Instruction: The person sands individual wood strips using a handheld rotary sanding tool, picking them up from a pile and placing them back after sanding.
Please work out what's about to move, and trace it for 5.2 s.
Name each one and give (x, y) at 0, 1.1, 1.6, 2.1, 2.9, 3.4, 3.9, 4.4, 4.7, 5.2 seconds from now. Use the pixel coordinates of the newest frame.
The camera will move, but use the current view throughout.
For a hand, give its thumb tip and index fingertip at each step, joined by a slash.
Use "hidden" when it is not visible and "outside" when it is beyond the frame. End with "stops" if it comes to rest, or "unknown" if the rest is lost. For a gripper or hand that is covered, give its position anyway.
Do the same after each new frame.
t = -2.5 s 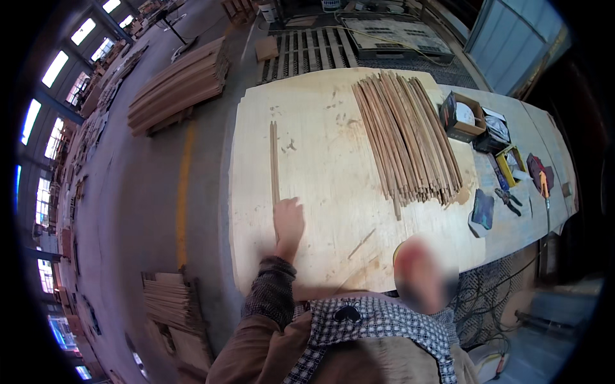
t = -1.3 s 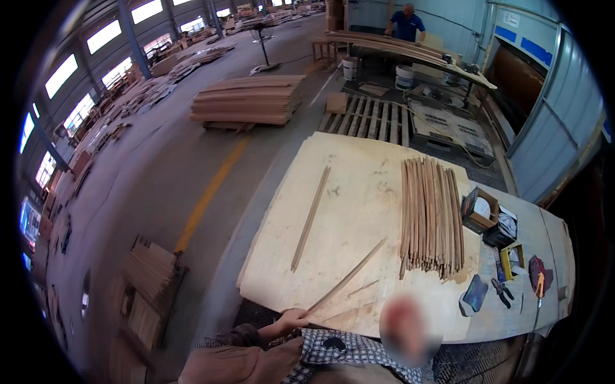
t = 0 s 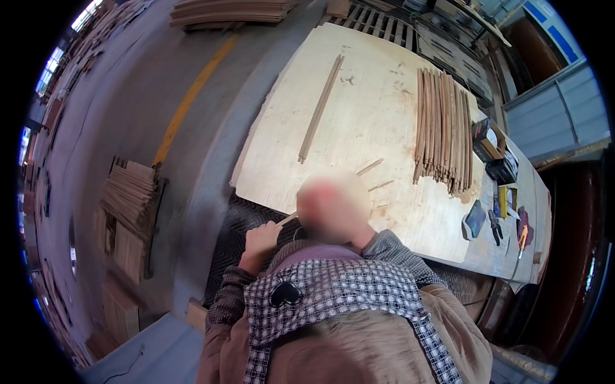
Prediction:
red handheld rotary sander: (321, 203) (340, 192) (348, 186) (337, 192) (350, 184) (361, 179) (331, 196) (384, 169) (342, 190) (319, 209)
right hand: (320, 214)/(311, 194) (337, 206)/(331, 183) (354, 193)/(353, 168) (336, 207)/(334, 179) (342, 199)/(340, 177) (353, 190)/(360, 171) (325, 207)/(323, 192) (385, 165)/(385, 155) (356, 191)/(357, 175) (319, 222)/(307, 199)

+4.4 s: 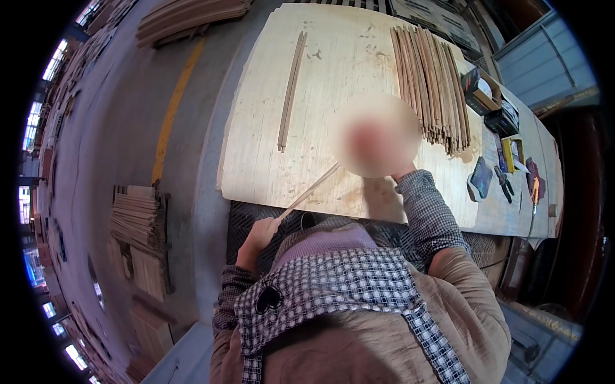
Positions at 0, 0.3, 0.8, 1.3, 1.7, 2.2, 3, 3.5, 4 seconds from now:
red handheld rotary sander: (366, 141) (323, 173) (306, 196) (366, 147) (344, 165) (323, 179) (314, 184) (368, 136) (312, 179)
right hand: (366, 137)/(365, 126) (337, 171)/(335, 154) (309, 209)/(292, 188) (355, 162)/(354, 144) (343, 171)/(338, 149) (319, 192)/(311, 172) (316, 197)/(305, 178) (374, 143)/(375, 118) (317, 190)/(306, 168)

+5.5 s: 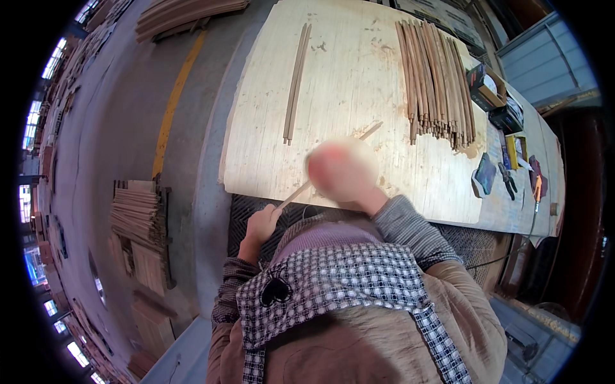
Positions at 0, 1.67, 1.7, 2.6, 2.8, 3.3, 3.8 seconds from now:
red handheld rotary sander: (329, 165) (356, 191) (360, 190) (420, 209) (405, 192) (356, 161) (349, 171)
thin wood strip: (326, 170) (281, 180) (276, 180) (377, 145) (318, 183) (316, 195) (314, 199)
left hand: (278, 209)/(272, 216) (223, 209)/(219, 203) (214, 208)/(209, 201) (338, 174)/(328, 172) (297, 212)/(289, 213) (304, 214)/(295, 218) (299, 218)/(291, 222)
right hand: (324, 179)/(318, 160) (360, 204)/(375, 166) (364, 206)/(380, 167) (420, 220)/(445, 191) (412, 201)/(429, 170) (360, 173)/(352, 145) (353, 185)/(346, 155)

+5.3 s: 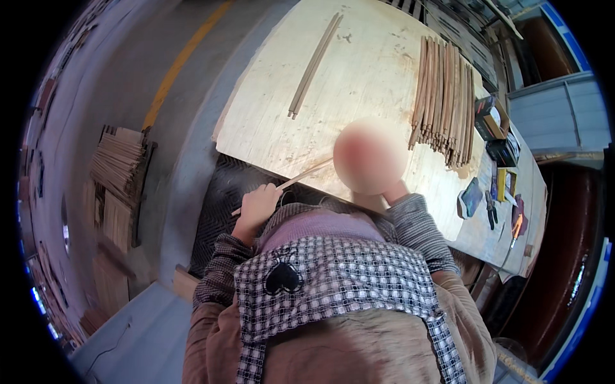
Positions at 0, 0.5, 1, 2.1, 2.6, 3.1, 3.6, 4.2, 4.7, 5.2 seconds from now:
red handheld rotary sander: (356, 153) (345, 157) (354, 150) (315, 171) (329, 158) (370, 137) (353, 143) (373, 140) (354, 150) (362, 145)
right hand: (361, 164)/(358, 133) (344, 162)/(343, 141) (352, 157)/(356, 134) (321, 174)/(314, 160) (326, 154)/(327, 147) (363, 140)/(366, 136) (349, 158)/(353, 137) (370, 140)/(373, 139) (351, 150)/(353, 139) (340, 151)/(340, 138)

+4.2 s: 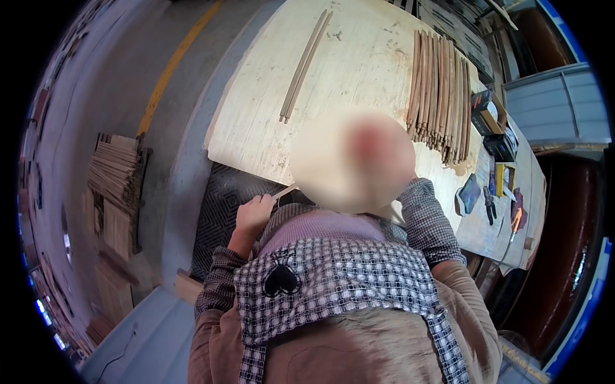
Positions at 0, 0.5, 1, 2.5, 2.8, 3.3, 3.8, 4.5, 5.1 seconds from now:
red handheld rotary sander: (366, 143) (347, 153) (355, 148) (339, 150) (307, 174) (394, 161) (406, 188) stops
thin wood strip: (307, 179) (306, 176) (307, 180) (310, 175) (313, 175) (307, 131) (312, 78) (314, 72) (314, 72)
left hand: (275, 203)/(266, 203) (275, 198)/(269, 204) (275, 206)/(267, 204) (279, 201)/(272, 201) (278, 200)/(270, 204) (270, 187)/(267, 187) (298, 120)/(293, 121) (379, 122)/(373, 110) (397, 123)/(392, 107)
right hand: (363, 143)/(366, 141) (344, 153)/(345, 142) (333, 155)/(333, 141) (340, 153)/(340, 141) (311, 184)/(302, 167) (395, 159)/(395, 152) (405, 186)/(410, 179) (403, 191)/(417, 172) (398, 194)/(414, 176)

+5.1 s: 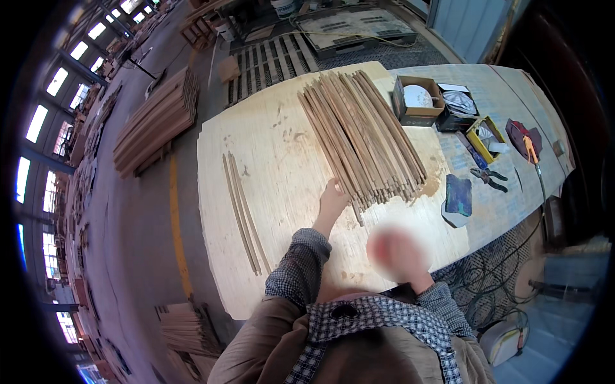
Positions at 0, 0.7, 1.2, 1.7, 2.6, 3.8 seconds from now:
red handheld rotary sander: (387, 249) (390, 247) (377, 245) (312, 276) (314, 263) (304, 275)
thin wood strip: (319, 145) (314, 157) (323, 271) (311, 292) (309, 286) (310, 272)
left hand: (348, 194)/(336, 181) (330, 198)/(331, 201) (302, 324)/(300, 323) (303, 321)/(299, 325) (300, 316)/(297, 320) (301, 307)/(297, 313)
right hand: (388, 254)/(389, 233) (390, 254)/(393, 229) (378, 249)/(376, 226) (314, 283)/(307, 269) (323, 264)/(308, 250) (315, 280)/(294, 269)

